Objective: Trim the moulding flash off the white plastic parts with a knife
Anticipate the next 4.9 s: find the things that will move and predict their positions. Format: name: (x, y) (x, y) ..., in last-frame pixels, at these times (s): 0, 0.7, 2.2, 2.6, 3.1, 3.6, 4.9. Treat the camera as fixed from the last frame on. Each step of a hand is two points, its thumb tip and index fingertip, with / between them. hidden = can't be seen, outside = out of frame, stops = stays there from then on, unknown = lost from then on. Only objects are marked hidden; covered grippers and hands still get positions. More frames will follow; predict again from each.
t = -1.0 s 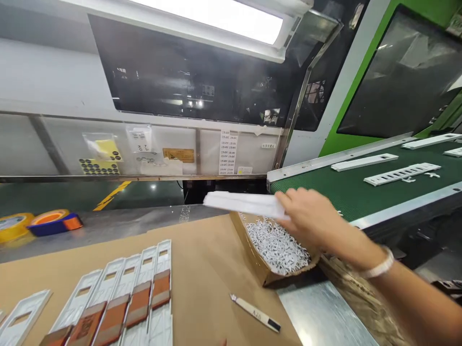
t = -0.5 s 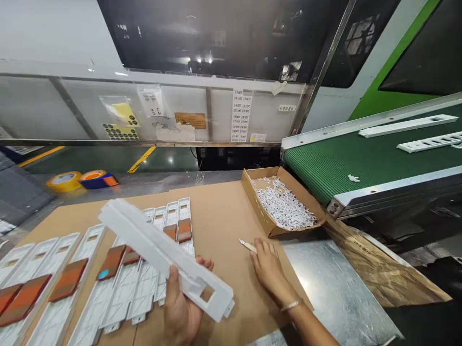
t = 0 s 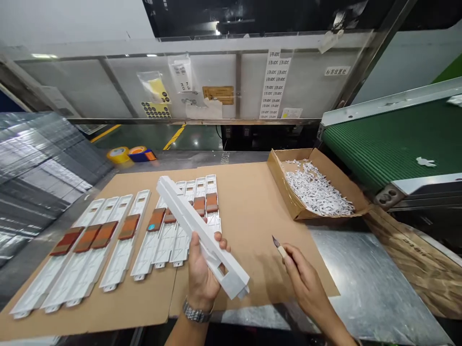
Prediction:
long white plastic part with a square hole: (201, 235) (197, 250) (200, 246) (186, 248) (184, 248) (185, 247) (210, 265)
cream-handled knife: (287, 259) (264, 330) outside (276, 317) (272, 310) (272, 308) (316, 298)
left hand: (200, 233)/(213, 232) (191, 245)/(206, 230) (201, 247)/(209, 236) (222, 260)/(189, 237) (225, 261)/(191, 240) (226, 260)/(194, 241) (173, 255)/(198, 249)
right hand: (284, 257)/(277, 248) (258, 323)/outside (260, 341)/outside (276, 323)/(267, 296) (270, 314)/(265, 290) (271, 314)/(268, 289) (297, 284)/(287, 277)

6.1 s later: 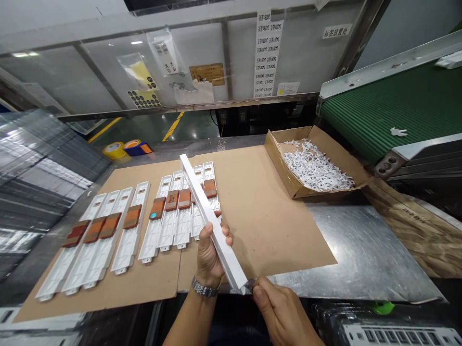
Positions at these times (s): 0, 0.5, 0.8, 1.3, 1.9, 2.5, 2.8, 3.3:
long white plastic part with a square hole: (212, 221) (213, 221) (208, 216) (198, 218) (186, 222) stops
cream-handled knife: (260, 287) (255, 293) (267, 294) (275, 279) (268, 275) stops
right hand: (253, 285)/(257, 306) (249, 289)/(256, 314) (269, 287)/(256, 297) (274, 280)/(265, 268) (266, 278)/(261, 266) stops

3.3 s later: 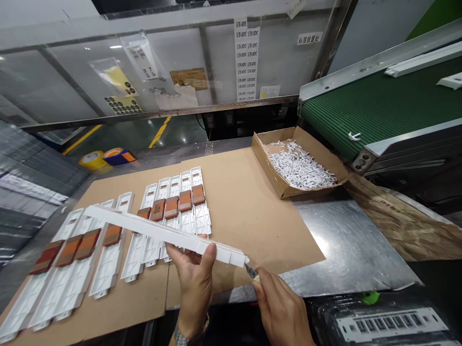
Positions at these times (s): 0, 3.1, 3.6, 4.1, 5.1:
long white plastic part with a square hole: (167, 235) (210, 239) (255, 245) (243, 248) (244, 238)
cream-handled knife: (258, 281) (307, 255) (289, 242) (276, 233) (254, 211)
left hand: (211, 239)/(174, 228) (253, 255)/(256, 241) (258, 248)/(255, 226) (257, 258)/(253, 236) (246, 240)/(250, 233)
right hand: (258, 284)/(253, 271) (290, 252)/(282, 244) unknown

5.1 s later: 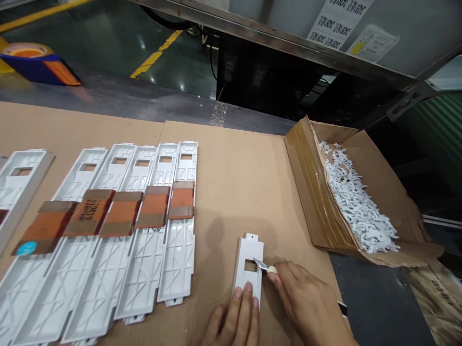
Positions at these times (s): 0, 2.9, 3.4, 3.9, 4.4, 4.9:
long white plastic part with a square hole: (245, 312) (246, 327) outside (238, 318) stops
cream-handled knife: (278, 275) (332, 291) (316, 299) (297, 308) (268, 297) (265, 295)
left hand: (249, 325)/(256, 300) outside/(262, 329) outside/(271, 321) outside/(242, 310) (246, 345)/(244, 311) (240, 345)/(244, 313)
right hand: (275, 271)/(278, 281) (324, 288)/(311, 280) unknown

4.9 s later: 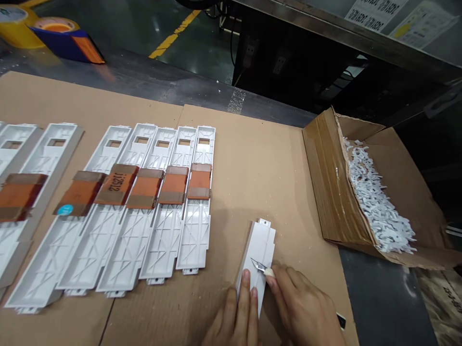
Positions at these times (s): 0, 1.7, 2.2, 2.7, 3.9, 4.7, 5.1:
long white plastic part with a square hole: (250, 293) outside outside hidden hidden hidden outside

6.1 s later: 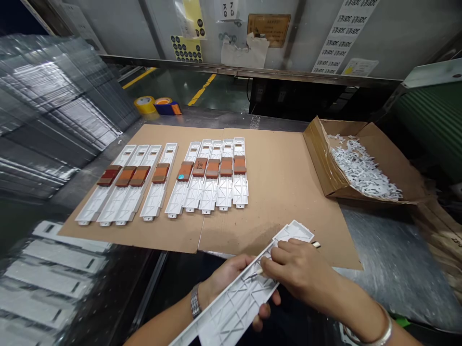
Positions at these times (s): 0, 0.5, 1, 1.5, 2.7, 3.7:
long white plastic part with a square hole: (244, 293) (232, 268) (207, 214) (154, 231) (145, 200) (169, 198)
cream-handled knife: (276, 264) (291, 215) (218, 187) (218, 187) hidden hidden
long white plastic part with a square hole: (158, 185) (158, 185) (158, 185) (158, 185) (151, 176) (145, 183)
orange-brown taped block: (161, 173) (161, 173) (161, 173) (161, 173) (148, 168) (141, 167)
orange-brown taped block with a blue sticker: (185, 171) (185, 171) (185, 171) (185, 171) (185, 171) (175, 145)
left hand: (257, 257)/(275, 298) (237, 235)/(259, 269) (184, 209)/(230, 223) (114, 259)/(164, 218) (137, 188)/(144, 185) (161, 184)/(179, 185)
right hand: (269, 264)/(272, 272) (301, 228)/(294, 218) unknown

